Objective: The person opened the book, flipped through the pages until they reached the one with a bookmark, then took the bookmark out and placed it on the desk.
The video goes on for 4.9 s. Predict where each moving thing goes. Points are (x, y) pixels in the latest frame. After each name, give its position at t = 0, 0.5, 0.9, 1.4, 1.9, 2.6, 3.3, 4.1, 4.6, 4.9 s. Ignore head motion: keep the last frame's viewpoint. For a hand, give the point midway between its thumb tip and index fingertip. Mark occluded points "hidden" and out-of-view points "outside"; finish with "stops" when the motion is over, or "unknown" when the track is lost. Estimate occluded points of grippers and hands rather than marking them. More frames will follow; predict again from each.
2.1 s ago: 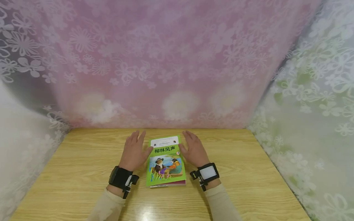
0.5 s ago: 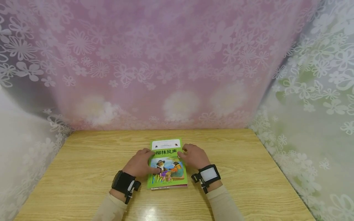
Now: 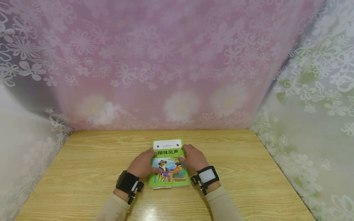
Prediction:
green-covered children's book: (169, 163) (170, 162) (171, 161) (169, 160) (166, 158) (156, 161) (156, 159) stops
left hand: (162, 161) (164, 160) (165, 159) (162, 148) (180, 169) (169, 167) (168, 165) (168, 165) (164, 156) (169, 151)
right hand: (182, 154) (183, 150) (181, 146) (171, 147) (160, 157) (179, 157) (180, 154) (180, 153) (173, 150) (169, 146)

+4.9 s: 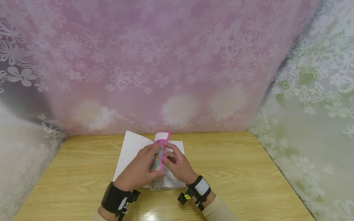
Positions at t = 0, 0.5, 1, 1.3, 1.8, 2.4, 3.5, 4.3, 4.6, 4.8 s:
left hand: (165, 156) (163, 162) (151, 172) (154, 172) (153, 171) (153, 173) (153, 172) (154, 165) (156, 166) (158, 165)
right hand: (165, 151) (165, 155) (176, 154) (180, 156) (180, 157) (179, 158) (179, 157) (179, 157) (178, 160) (176, 165)

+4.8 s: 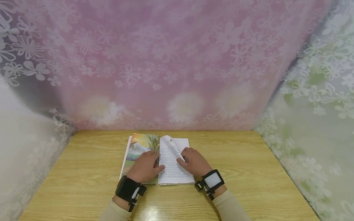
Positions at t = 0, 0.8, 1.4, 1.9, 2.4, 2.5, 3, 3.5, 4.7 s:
left hand: (165, 162) (153, 145) (159, 157) (161, 160) (161, 160) (161, 160) (161, 159) (161, 159) (168, 148)
right hand: (182, 162) (165, 168) (181, 158) (181, 158) (181, 158) (181, 158) (183, 154) (182, 157) (167, 166)

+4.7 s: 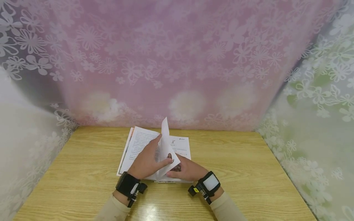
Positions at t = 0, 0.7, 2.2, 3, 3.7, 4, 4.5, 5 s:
left hand: (168, 147) (159, 156) (161, 158) (161, 158) (169, 149) (169, 148) (157, 151) (159, 159)
right hand: (167, 165) (176, 161) (183, 155) (183, 161) (170, 153) (170, 154) (173, 157) (180, 158)

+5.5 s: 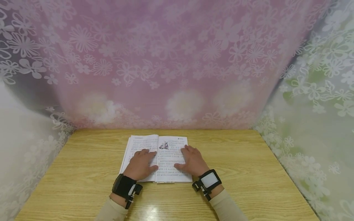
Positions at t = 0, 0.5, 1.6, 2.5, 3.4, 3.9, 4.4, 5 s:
left hand: (159, 160) (159, 159) (162, 157) (173, 158) (161, 158) (159, 161) (160, 159) (158, 157)

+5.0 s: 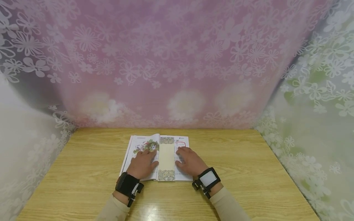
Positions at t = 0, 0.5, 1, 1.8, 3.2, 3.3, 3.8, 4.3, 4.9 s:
cream bookmark with patterned ends: (166, 158) (166, 157) (168, 160) (188, 145) (203, 155) stops
right hand: (178, 156) (165, 173) (165, 178) (205, 144) (196, 161) (187, 158) (179, 160) stops

